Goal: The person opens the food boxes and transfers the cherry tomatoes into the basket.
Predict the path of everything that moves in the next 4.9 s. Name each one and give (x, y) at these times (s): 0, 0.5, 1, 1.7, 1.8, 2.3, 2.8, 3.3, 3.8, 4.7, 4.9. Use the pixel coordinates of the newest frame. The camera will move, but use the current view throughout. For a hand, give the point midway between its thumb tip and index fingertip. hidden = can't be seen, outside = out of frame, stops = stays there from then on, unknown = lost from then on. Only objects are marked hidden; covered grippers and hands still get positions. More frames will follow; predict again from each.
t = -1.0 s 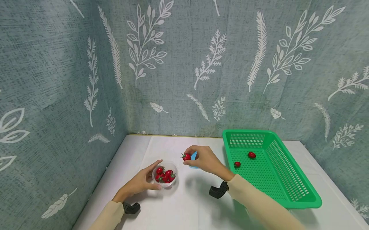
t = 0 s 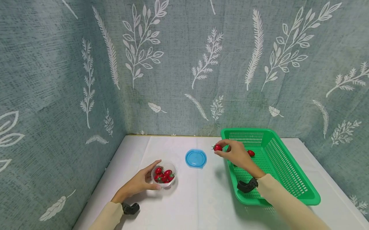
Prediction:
red cherry tomato: (218, 148) (233, 147) (242, 149) (249, 154) (250, 154) (253, 157) stops
right hand: (210, 150) (226, 147) (235, 150) (243, 156) (244, 157) (246, 160) (242, 154) (226, 149) (209, 148) (184, 157) (179, 160)

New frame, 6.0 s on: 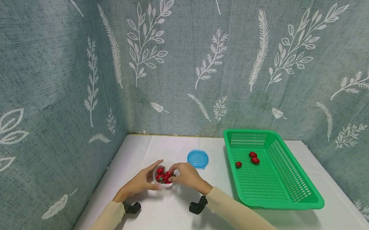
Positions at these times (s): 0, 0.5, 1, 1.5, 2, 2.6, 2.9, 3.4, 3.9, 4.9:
red cherry tomato: (170, 174) hidden hidden hidden hidden (168, 178) (169, 176) (175, 168) (186, 161) (214, 151)
right hand: (165, 175) (163, 178) (162, 178) (165, 182) (162, 181) (163, 181) (163, 178) (169, 170) (180, 162) (207, 152)

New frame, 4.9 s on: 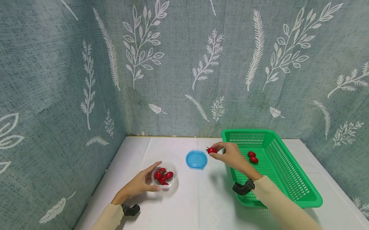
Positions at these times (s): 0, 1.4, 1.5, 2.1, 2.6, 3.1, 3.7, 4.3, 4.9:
red cherry tomato: (212, 151) (247, 154) (249, 155) (256, 159) (257, 163) (243, 186) stops
right hand: (205, 153) (241, 154) (242, 155) (249, 160) (251, 163) (247, 158) (230, 151) (205, 152) (185, 158)

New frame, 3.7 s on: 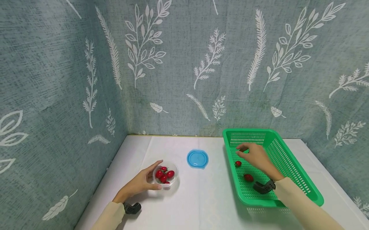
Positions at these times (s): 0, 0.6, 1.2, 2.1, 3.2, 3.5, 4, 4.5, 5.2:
right hand: (231, 151) (206, 152) (187, 157) (166, 173) (161, 180) (159, 181) (163, 174) (164, 180) (163, 180)

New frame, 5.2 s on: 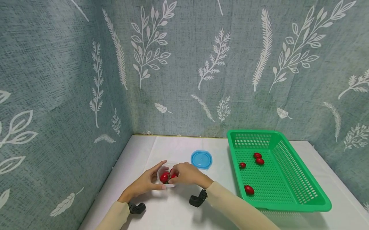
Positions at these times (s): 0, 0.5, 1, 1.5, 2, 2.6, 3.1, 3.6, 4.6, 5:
red cherry tomato: (174, 176) (173, 177) (175, 175) (182, 167) (194, 160) (209, 154) (226, 150) (240, 149) (269, 154) (272, 157)
right hand: (166, 180) (168, 180) (170, 176) (176, 169) (188, 163) (202, 156) (219, 152) (233, 149) (263, 154) (266, 158)

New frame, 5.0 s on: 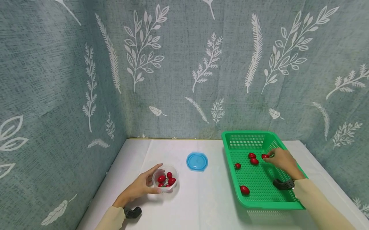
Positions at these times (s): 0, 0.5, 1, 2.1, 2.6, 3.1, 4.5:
right hand: (260, 158) (264, 157) (260, 155) (216, 151) (197, 157) (180, 167) (164, 183)

